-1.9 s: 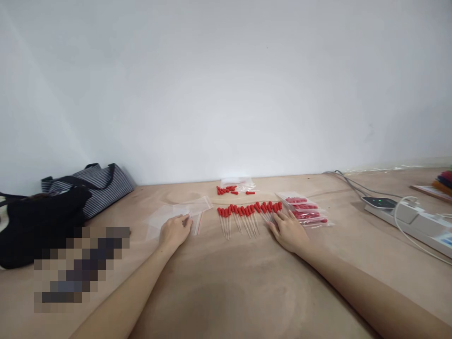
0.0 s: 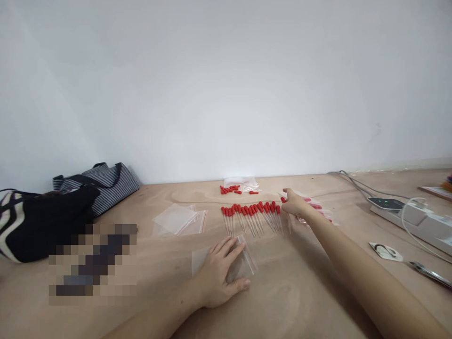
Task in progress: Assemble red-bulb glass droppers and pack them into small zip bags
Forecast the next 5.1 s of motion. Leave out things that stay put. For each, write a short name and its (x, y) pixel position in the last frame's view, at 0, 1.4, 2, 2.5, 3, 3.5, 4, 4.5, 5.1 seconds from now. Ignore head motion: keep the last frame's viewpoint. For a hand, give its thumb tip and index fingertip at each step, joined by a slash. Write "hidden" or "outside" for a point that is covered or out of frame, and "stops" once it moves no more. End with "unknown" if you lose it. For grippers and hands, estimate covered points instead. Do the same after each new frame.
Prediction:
clear zip bag: (225, 261) (229, 264) (237, 262) stops
red-bulb glass dropper: hidden (246, 261) (243, 266) (236, 263) (237, 265) (236, 263) stops
red-bulb glass dropper: hidden (287, 218) (287, 218) (286, 218) (278, 225) (268, 235) (249, 255) (237, 267) (236, 266)
left hand: (247, 285)/(245, 245) (248, 284)/(250, 244) (236, 286)/(242, 257) (231, 275)/(237, 261) (231, 274)/(236, 258) (232, 273)/(235, 254) (232, 275)/(237, 252) (232, 275)/(236, 253) (226, 278)/(232, 256)

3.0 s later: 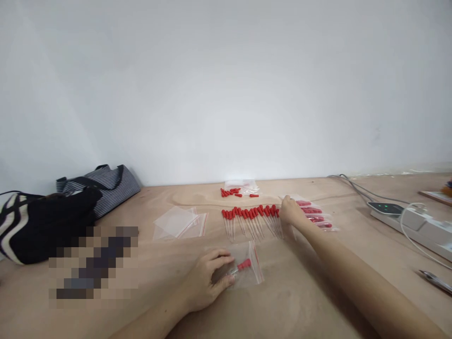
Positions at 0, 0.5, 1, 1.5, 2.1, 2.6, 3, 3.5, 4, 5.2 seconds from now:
red-bulb glass dropper: (279, 229) (269, 239) (250, 260) (237, 271) (237, 270) (237, 271) (235, 271) hidden hidden hidden
red-bulb glass dropper: (279, 221) (279, 221) (279, 221) (279, 221) (280, 220) (270, 241) (256, 254) (241, 267) (233, 264) hidden
red-bulb glass dropper: hidden hidden hidden (275, 218) (275, 218) (275, 218) (275, 218) (275, 218) (275, 218) (270, 235)

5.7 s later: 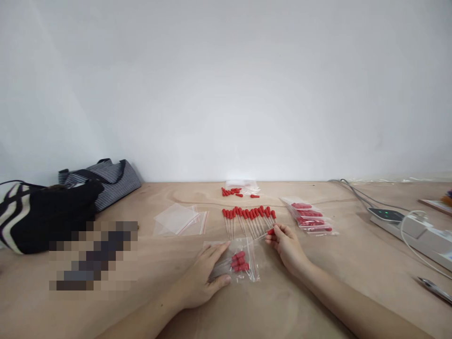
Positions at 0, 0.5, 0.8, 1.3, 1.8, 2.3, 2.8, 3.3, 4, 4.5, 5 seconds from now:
red-bulb glass dropper: (261, 237) (241, 252) (233, 254) (233, 257) (232, 259) (233, 258) (233, 256) hidden hidden hidden hidden
red-bulb glass dropper: (275, 219) (275, 219) (275, 219) (277, 222) (279, 221) (262, 248) (259, 248) (242, 256) (234, 254) hidden hidden
left hand: (227, 278)/(231, 245) (227, 278)/(231, 246) (227, 279)/(232, 246) (229, 284)/(235, 254) (228, 281)/(233, 254) (228, 277)/(233, 254) (229, 279)/(233, 253) (228, 278)/(233, 252) (227, 281)/(230, 248) (228, 274)/(234, 248) (229, 279)/(234, 249)
right hand: (272, 224)/(274, 228) (247, 243)/(250, 246) (239, 249)/(241, 253) (272, 213)/(271, 216) (278, 206)/(278, 204) (271, 230)/(274, 230) (270, 233)/(273, 234) (250, 257)/(249, 259) (246, 257)/(248, 257) (243, 262)/(245, 256) (241, 271)/(247, 270)

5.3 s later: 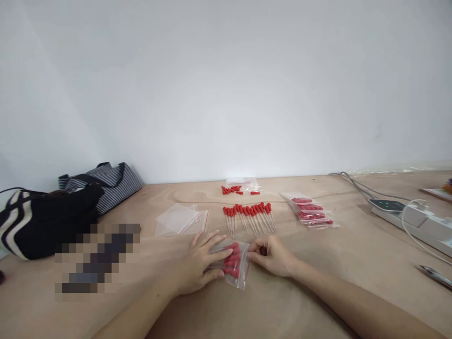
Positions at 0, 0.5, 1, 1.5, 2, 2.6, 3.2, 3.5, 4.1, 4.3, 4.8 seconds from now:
clear zip bag: (227, 261) (214, 246) (214, 230) stops
left hand: (222, 272)/(233, 252) (216, 276)/(216, 261) (204, 247)/(206, 249) (205, 245)/(204, 252) (208, 246)/(214, 246) (205, 244)/(211, 245) (206, 246)/(212, 247) (205, 246)/(209, 249) (210, 242)/(214, 243) (213, 241)/(216, 244) (213, 243)/(217, 245)
right hand: (247, 258)/(251, 262) (239, 244)/(232, 240) (230, 240)/(235, 243) (228, 239)/(230, 241) (221, 241)/(225, 244) (216, 242)/(219, 245) (226, 240)/(229, 244) (233, 239)/(233, 239) (228, 238)/(234, 243) (222, 239)/(226, 242) (226, 237)/(230, 242)

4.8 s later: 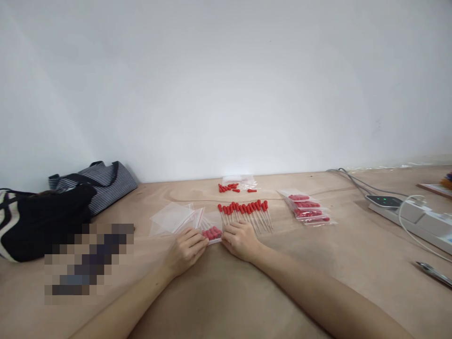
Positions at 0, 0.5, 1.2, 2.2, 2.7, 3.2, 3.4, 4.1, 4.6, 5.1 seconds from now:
clear zip bag: (207, 227) (207, 226) (195, 214) stops
clear zip bag: hidden (172, 218) (174, 219) (216, 254) (223, 273) (224, 269) (224, 267) (225, 267) (224, 267) (220, 268)
red-bulb glass dropper: (268, 216) (268, 216) (268, 216) (268, 216) (268, 214) (272, 214) (274, 235) (269, 244) (264, 250) hidden
left hand: (208, 243)/(211, 245) (223, 241)/(223, 239) (196, 217)/(196, 208) (220, 271)/(231, 244) (248, 309)/(246, 253) (253, 292)/(245, 246) (252, 284)/(245, 244) (248, 270)/(248, 250) (248, 278)/(247, 248) (240, 262)/(247, 248)
right hand: (221, 236)/(226, 241) (240, 245)/(242, 246) (271, 247)/(274, 251) (271, 244)/(273, 247) (266, 202)/(266, 202) (276, 195)/(275, 195) (284, 211)/(283, 211) (277, 220)/(275, 223) (270, 228)/(271, 229) (256, 272)/(246, 261)

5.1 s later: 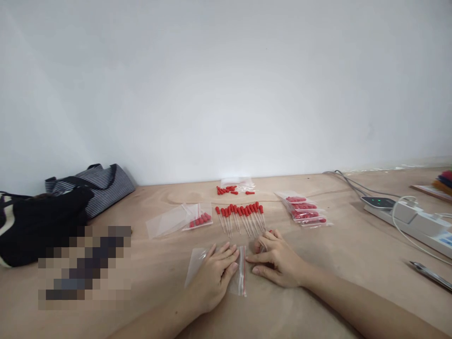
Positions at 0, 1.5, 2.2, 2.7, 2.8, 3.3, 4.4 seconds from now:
clear zip bag: (217, 270) (215, 258) (224, 261) (226, 255) (226, 256) (226, 256) (235, 260)
red-bulb glass dropper: hidden (266, 240) (266, 240) (262, 246) (262, 248) (268, 240) (238, 267)
left hand: (237, 265)/(244, 251) (225, 260)/(233, 268) (236, 291)/(236, 249) (225, 269)/(231, 242) (225, 269)/(232, 242) (229, 268)/(233, 243) (235, 276)/(241, 252)
right hand: (253, 274)/(244, 264) (247, 262)/(248, 258) (246, 269)/(245, 271) (264, 247)/(259, 240) (270, 242)/(265, 236) (276, 235)/(278, 238) (251, 261)/(256, 258)

